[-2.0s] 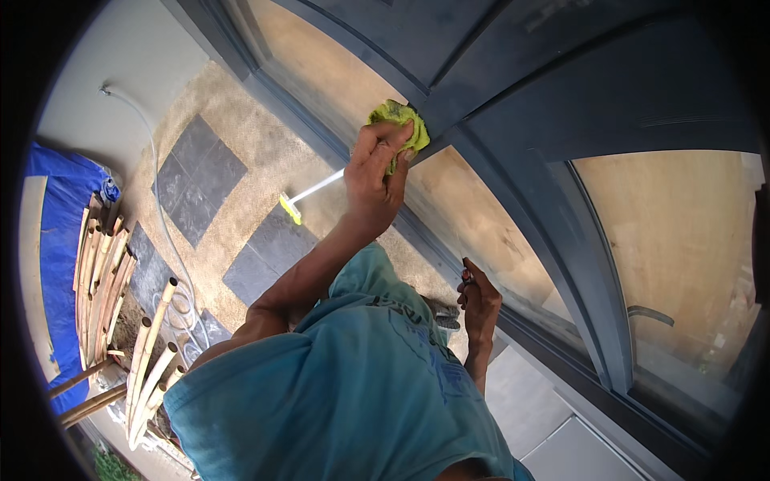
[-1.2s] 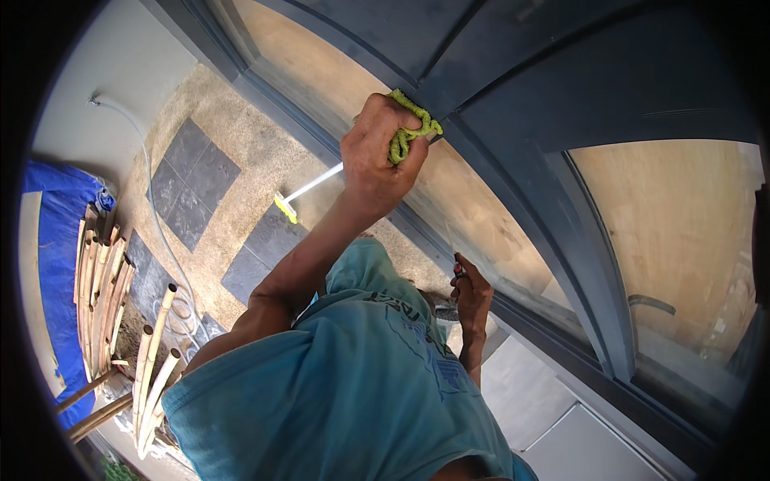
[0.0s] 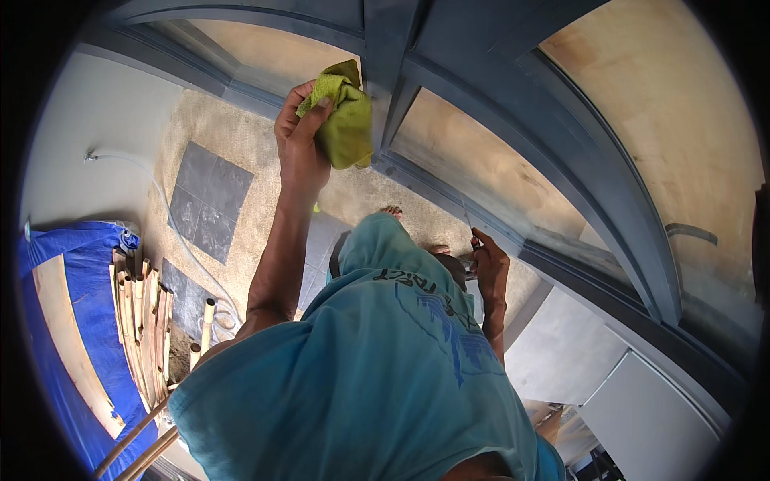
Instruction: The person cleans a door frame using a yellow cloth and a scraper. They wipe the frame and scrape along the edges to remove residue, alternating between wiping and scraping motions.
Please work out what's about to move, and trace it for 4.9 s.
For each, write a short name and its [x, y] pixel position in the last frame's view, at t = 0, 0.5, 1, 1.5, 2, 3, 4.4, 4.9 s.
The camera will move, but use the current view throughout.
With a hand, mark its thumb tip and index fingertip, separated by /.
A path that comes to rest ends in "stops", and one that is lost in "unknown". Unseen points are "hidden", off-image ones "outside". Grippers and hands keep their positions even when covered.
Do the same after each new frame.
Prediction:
yellow-green cloth: [343, 117] [394, 70] [494, 114] [465, 90] [591, 206] [679, 304] [622, 297] [664, 335]
scraper with red and black handle: [473, 237] [470, 237] [468, 240] [480, 248] [490, 260] [510, 299] [559, 312] [597, 350]
left hand: [323, 97]/[327, 85] [412, 104]/[409, 74] [498, 163]/[529, 146] [470, 116]/[488, 95] [580, 232]/[606, 230] [655, 309]/[663, 313] [647, 283]/[648, 268] [680, 332]/[683, 325]
right hand: [481, 251]/[475, 230] [475, 255]/[473, 234] [473, 256]/[470, 234] [484, 265]/[484, 245] [493, 275]/[493, 256] [508, 312]/[509, 301] [552, 328]/[559, 310] [587, 363]/[598, 347]

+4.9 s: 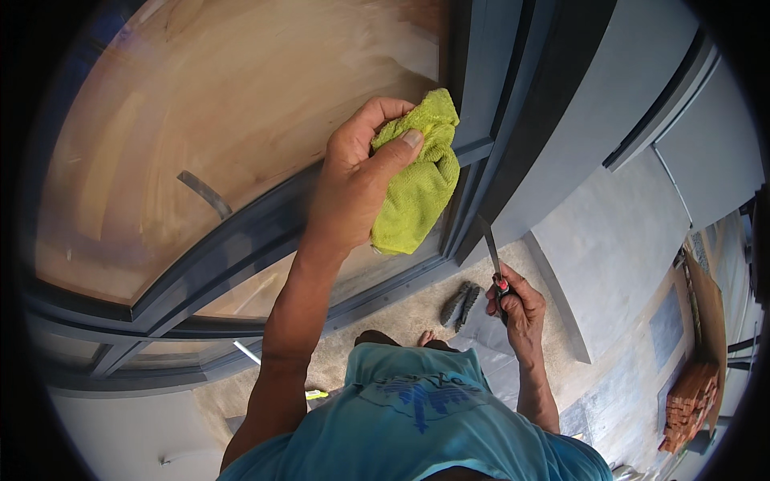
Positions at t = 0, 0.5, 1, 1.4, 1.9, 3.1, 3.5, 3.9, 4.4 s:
yellow-green cloth: [419, 174] [442, 127] [453, 124] [448, 138] [438, 160] [441, 127] [447, 131] [446, 136] [452, 133]
scraper with red and black handle: [497, 272] [511, 226] [502, 174] [489, 148] [514, 175] [524, 215] [500, 169] [496, 154] [495, 162]
left hand: [418, 133]/[422, 120] [423, 157]/[433, 140] [444, 174]/[445, 153] [449, 199]/[448, 153] [433, 203]/[436, 173] [434, 171]/[446, 152] [442, 176]/[454, 154] [443, 185]/[452, 159] [456, 187]/[467, 165]
right hand: [501, 297]/[500, 264] [518, 258]/[516, 214] [524, 204]/[502, 162] [529, 191]/[507, 156] [553, 184]/[517, 169] [538, 266]/[524, 205] [528, 199]/[508, 160] [521, 177]/[503, 151] [522, 182]/[504, 155]

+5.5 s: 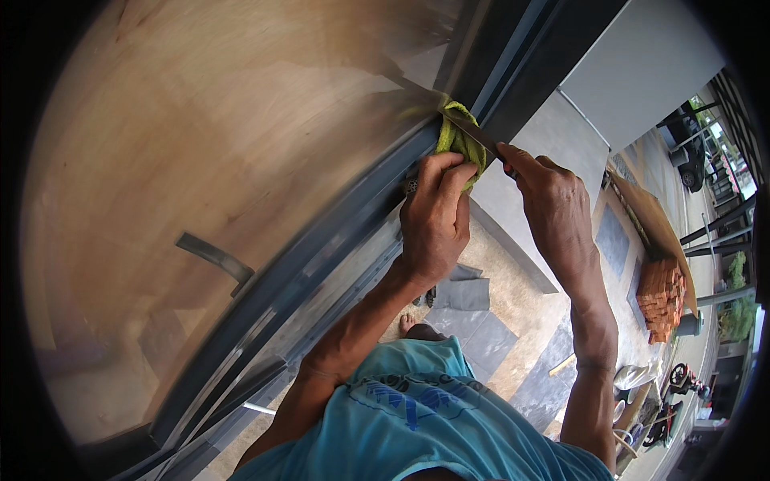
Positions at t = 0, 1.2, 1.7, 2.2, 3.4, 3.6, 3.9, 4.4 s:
yellow-green cloth: [460, 142] [406, 195] [313, 294] [320, 366] [348, 342] [333, 341] [336, 344] [337, 350]
scraper with red and black handle: [497, 154] [464, 206] [376, 298] [404, 320] [491, 262] [488, 255] [469, 276] [452, 296]
left hand: [464, 188]/[475, 166] [409, 248]/[422, 228] [332, 339]/[332, 328] [308, 368]/[306, 359] [341, 320]/[343, 325] [327, 323]/[331, 324] [341, 339]/[333, 335] [336, 343]/[333, 321]
right hand: [518, 173]/[505, 146] [490, 225]/[462, 196] [402, 319]/[366, 282] [441, 318]/[399, 315] [496, 292]/[484, 267] [495, 288]/[481, 256] [478, 304]/[460, 272] [459, 314]/[446, 289]

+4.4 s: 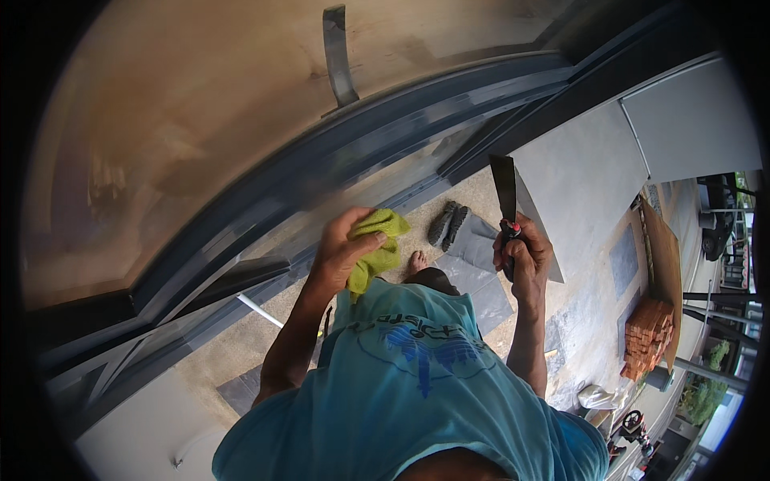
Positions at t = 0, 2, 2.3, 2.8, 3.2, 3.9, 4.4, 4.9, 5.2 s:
yellow-green cloth: [377, 244] [479, 103] [472, 119] [461, 176] [427, 211] [371, 270] [392, 263] [391, 275] [391, 255]
scraper with red and black handle: [509, 220] [491, 301] [487, 311] [483, 304] [485, 306] [477, 296] [428, 286] [415, 296] [414, 294]
left hand: [380, 234]/[380, 213] [477, 134]/[489, 117] [453, 142]/[468, 126] [450, 169]/[456, 159] [413, 193]/[424, 194] [358, 255]/[368, 252] [381, 250]/[388, 255] [395, 271]/[392, 265] [396, 252]/[393, 250]
right hand: [512, 238]/[503, 214] [493, 310]/[489, 301] [487, 320]/[484, 310] [484, 313]/[480, 306] [485, 314]/[482, 307] [480, 302]/[474, 298] [431, 290]/[427, 284] [417, 299]/[412, 295] [415, 299]/[412, 294]

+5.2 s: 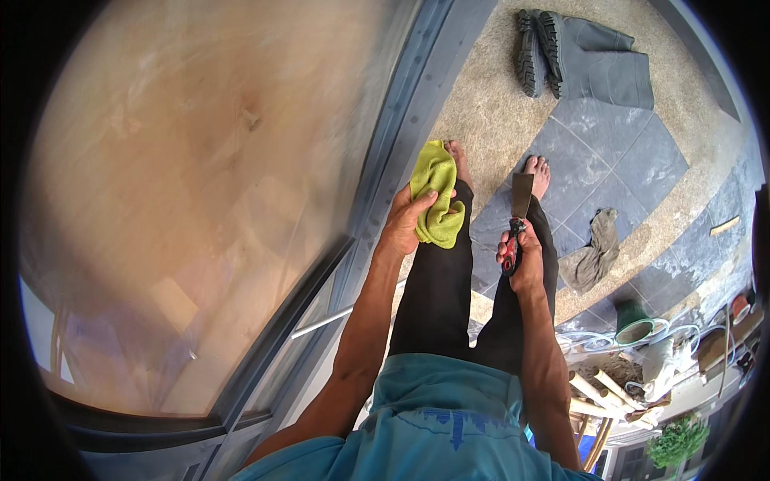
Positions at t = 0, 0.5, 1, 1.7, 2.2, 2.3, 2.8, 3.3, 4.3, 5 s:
yellow-green cloth: [437, 192] [440, 129] [439, 47] [438, 42] [438, 41] [437, 46] [414, 113] [403, 154] [435, 72] [421, 46]
scraper with red and black handle: [517, 220] [510, 215] [510, 197] [462, 44] [455, 38] [454, 43] [429, 106] [417, 149] [457, 77] [440, 43]
left hand: [437, 190]/[442, 174] [444, 132]/[444, 110] [440, 50]/[439, 33] [441, 43]/[436, 24] [444, 58]/[427, 39] [442, 62]/[427, 45] [413, 131]/[409, 115] [399, 147]/[403, 140] [429, 80]/[430, 64] [419, 82]/[409, 57]
right hand: [521, 230]/[515, 219] [514, 226]/[508, 213] [513, 211]/[508, 192] [469, 56]/[458, 47] [458, 49]/[456, 40] [458, 52]/[455, 47] [435, 118]/[430, 113] [424, 159]/[414, 156] [464, 90]/[448, 81] [440, 56]/[431, 46]

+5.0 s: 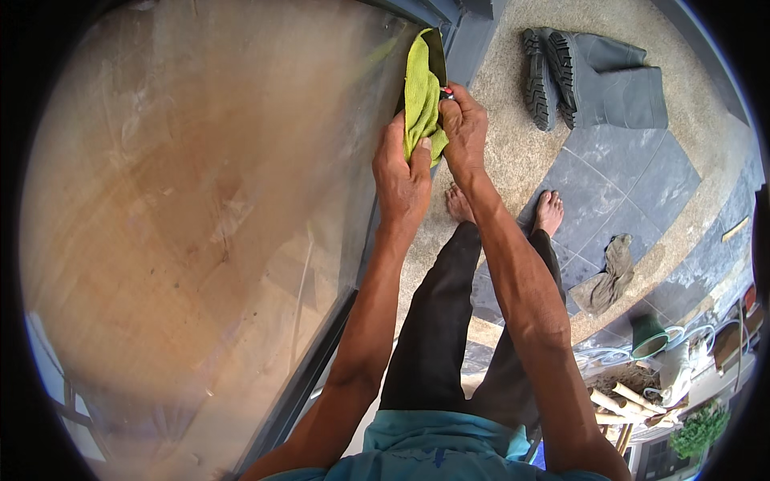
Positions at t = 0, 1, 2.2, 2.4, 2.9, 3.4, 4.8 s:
yellow-green cloth: [423, 96] [413, 192] [430, 98] [431, 108] [429, 95] [413, 153] [380, 257]
scraper with red and black handle: [444, 87] [424, 178] [457, 71] [463, 89] [455, 74] [443, 130] [397, 238]
left hand: [424, 143]/[410, 112] [410, 223]/[410, 195] [429, 138]/[424, 111] [427, 149]/[425, 123] [428, 133]/[424, 105] [412, 185]/[408, 159] [378, 289]/[375, 272]
right hand: [446, 104]/[434, 90] [423, 198]/[411, 187] [465, 82]/[453, 64] [473, 100]/[457, 84] [463, 92]/[457, 65] [453, 145]/[444, 121] [402, 249]/[393, 236]

